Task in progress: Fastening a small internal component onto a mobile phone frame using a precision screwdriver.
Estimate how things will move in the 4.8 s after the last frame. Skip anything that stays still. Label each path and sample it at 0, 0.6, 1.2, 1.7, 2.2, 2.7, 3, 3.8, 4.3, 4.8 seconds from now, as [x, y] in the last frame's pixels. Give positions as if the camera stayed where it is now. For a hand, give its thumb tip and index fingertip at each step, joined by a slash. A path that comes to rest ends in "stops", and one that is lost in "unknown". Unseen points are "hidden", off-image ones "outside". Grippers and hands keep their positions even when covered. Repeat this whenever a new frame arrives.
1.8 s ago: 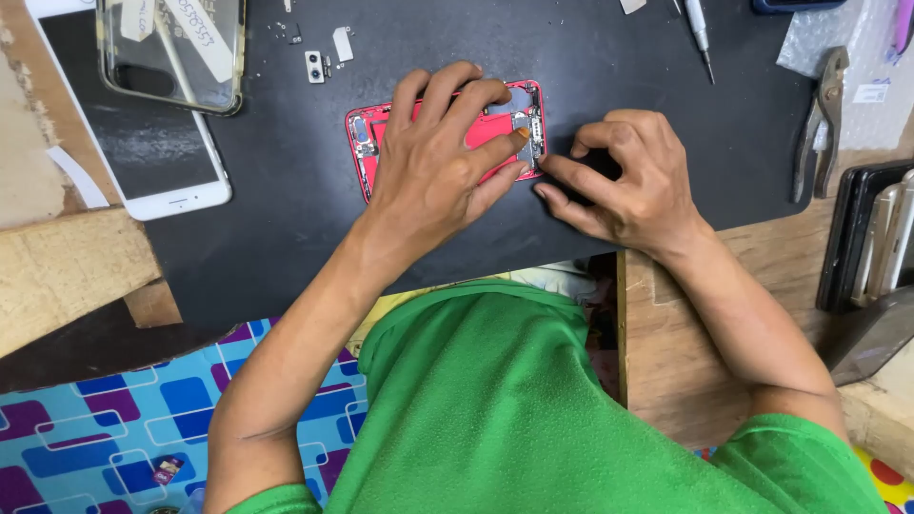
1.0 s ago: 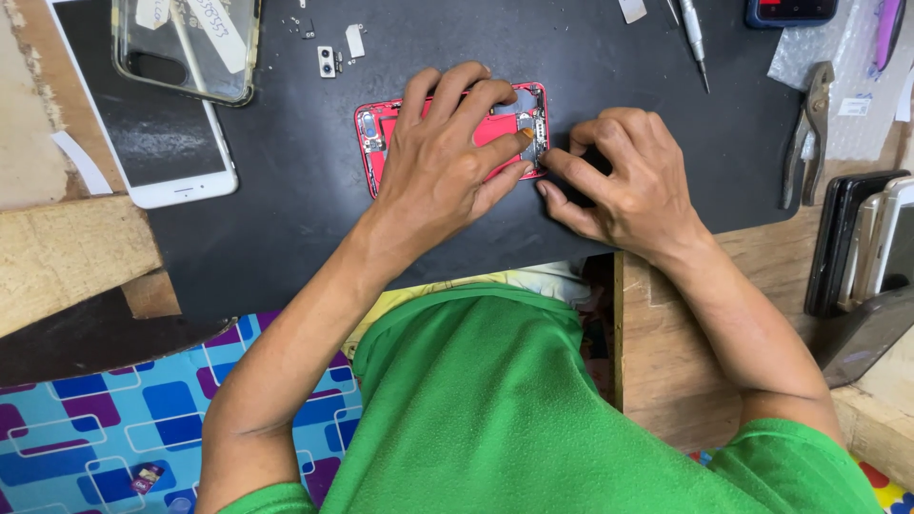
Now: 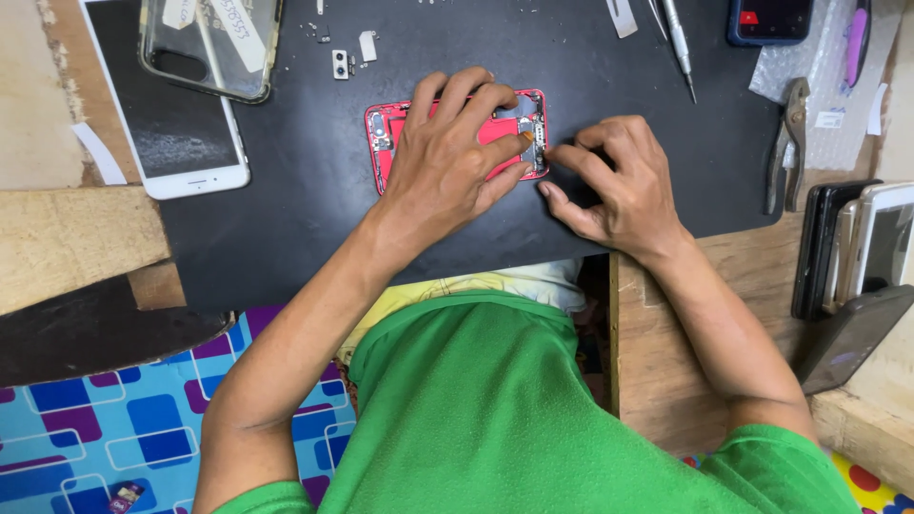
silver precision screwdriver with red cap: [677, 34] [673, 9] [646, 132] [638, 136] [638, 139] [631, 141] [634, 143] [635, 143] [634, 141] [688, 111]
right hand: [541, 178]/[554, 152] [689, 42]/[690, 38] [606, 142]/[629, 129] [599, 144]/[619, 133] [598, 145]/[622, 134] [591, 149]/[613, 137] [597, 149]/[620, 139] [595, 149]/[617, 139] [594, 148]/[615, 137] [659, 123]/[664, 116]

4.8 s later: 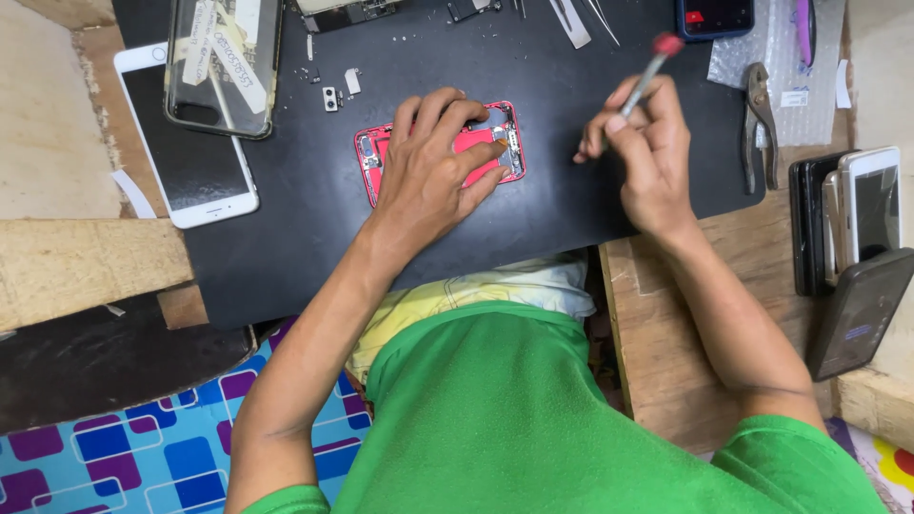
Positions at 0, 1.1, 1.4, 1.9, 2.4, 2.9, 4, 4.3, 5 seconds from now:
silver precision screwdriver with red cap: [631, 100] [549, 192] [581, 163] [658, 57] [643, 51] [595, 21] [602, 10] [603, 10] [594, 95]
left hand: [506, 169]/[495, 150] [505, 166]/[496, 147] [505, 167]/[497, 147] [508, 166]/[498, 148] [507, 166]/[498, 149] [492, 159]/[501, 145] [492, 160]/[499, 142] [491, 160]/[500, 144] [483, 162]/[498, 144]
right hand: [613, 116]/[617, 110] [524, 195]/[522, 166] [555, 170]/[557, 130] [654, 53]/[670, 50] [619, 59]/[695, 17] [591, 16]/outside [594, 4]/outside [595, 4]/outside [570, 107]/[656, 28]

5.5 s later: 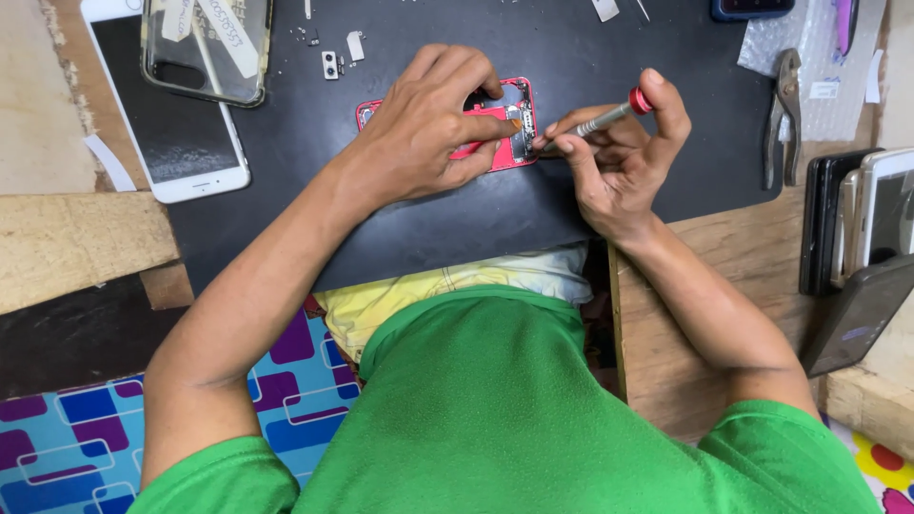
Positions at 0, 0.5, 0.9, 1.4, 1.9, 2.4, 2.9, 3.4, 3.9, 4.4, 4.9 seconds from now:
silver precision screwdriver with red cap: [591, 124] [584, 127] [573, 136] [557, 137] [559, 138] [561, 141] [561, 143] [560, 147] stops
right hand: [564, 139]/[644, 81] [557, 139]/[632, 85] [560, 150]/[616, 99] [538, 144]/[585, 102] [534, 149]/[584, 104] [541, 150]/[570, 101] [539, 152]/[574, 102] [533, 157]/[573, 107] [537, 154]/[576, 112] stops

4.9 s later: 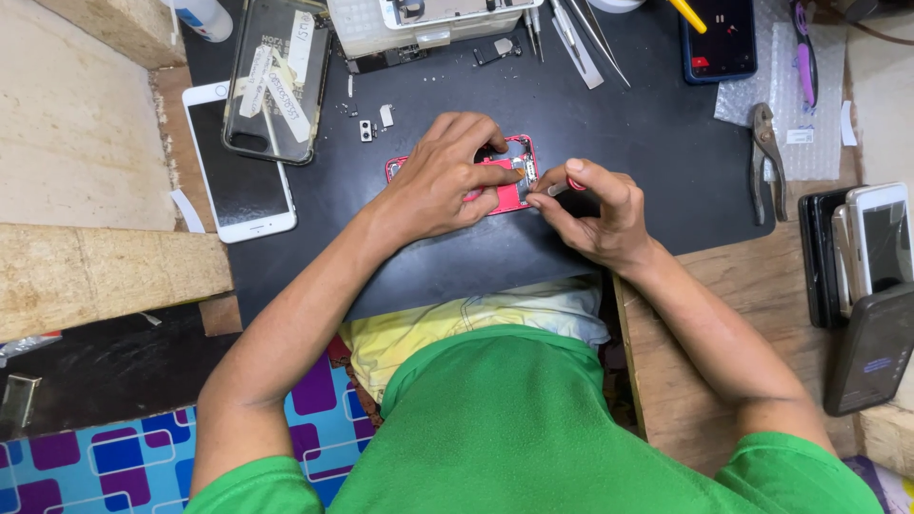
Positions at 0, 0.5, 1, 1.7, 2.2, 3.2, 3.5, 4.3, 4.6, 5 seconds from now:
silver precision screwdriver with red cap: [557, 190] [563, 183] [611, 69] [617, 64] [616, 66] [617, 65] [591, 127] [552, 174] stops
left hand: [492, 186]/[507, 184] [492, 187]/[507, 183] [498, 184]/[525, 176] [498, 184]/[523, 175] [498, 186]/[524, 176] [497, 186]/[523, 176] [494, 192]/[522, 171] [495, 188]/[515, 175] stops
right hand: [533, 196]/[567, 162] [540, 193]/[576, 148] [600, 65]/[658, 31] [607, 57]/[666, 30] [606, 55]/[666, 28] [611, 60]/[670, 23] [570, 135]/[648, 75] [538, 185]/[573, 148] stops

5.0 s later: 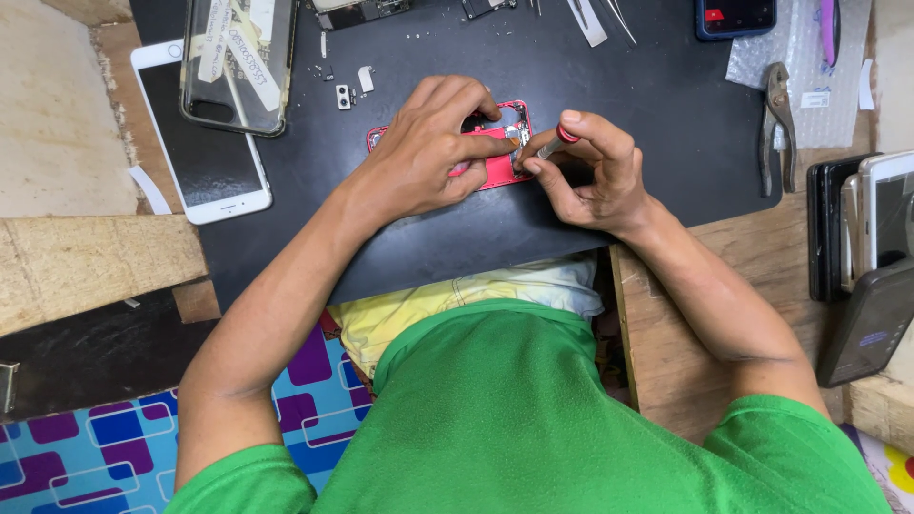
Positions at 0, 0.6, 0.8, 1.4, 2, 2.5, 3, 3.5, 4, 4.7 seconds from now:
silver precision screwdriver with red cap: [548, 148] [547, 161] [547, 169] [545, 161] [553, 149] [603, 6] [601, 5] [606, 5] stops
left hand: [487, 161]/[510, 149] [484, 158]/[520, 146] [472, 137]/[505, 90] [457, 139]/[451, 129] stops
right hand: [532, 159]/[570, 121] [529, 167]/[566, 139] [534, 171]/[568, 152] [530, 164]/[567, 139] [537, 157]/[580, 124] outside outside outside stops

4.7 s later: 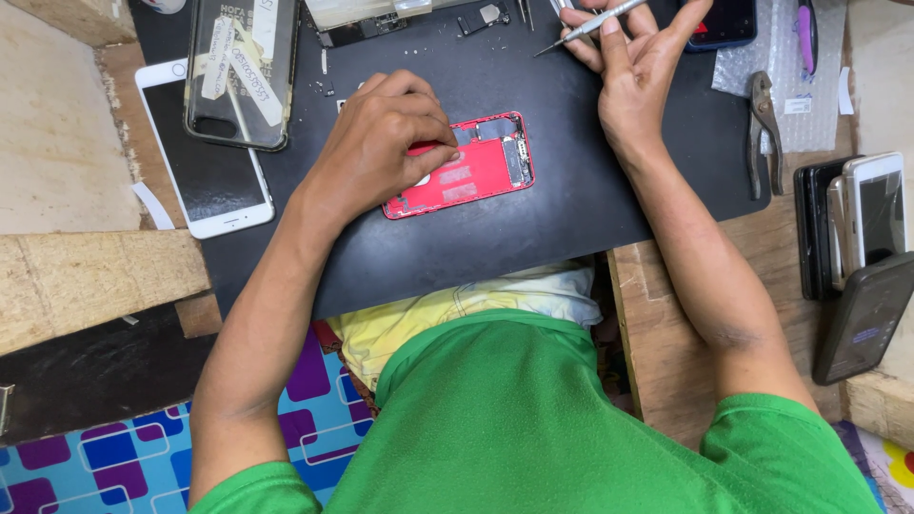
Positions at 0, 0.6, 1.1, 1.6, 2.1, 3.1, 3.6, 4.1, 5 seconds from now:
silver precision screwdriver with red cap: [598, 21] [597, 21] [576, 70] [556, 101] [555, 98] [525, 118] [529, 115] [531, 110] [535, 107]
right hand: [610, 12]/outside [609, 11]/outside [561, 78]/[623, 14] [541, 113]/[583, 66] [539, 111]/[578, 64] [510, 123]/[529, 98] [513, 120]/[540, 90] [507, 119]/[544, 82] [519, 114]/[550, 73]

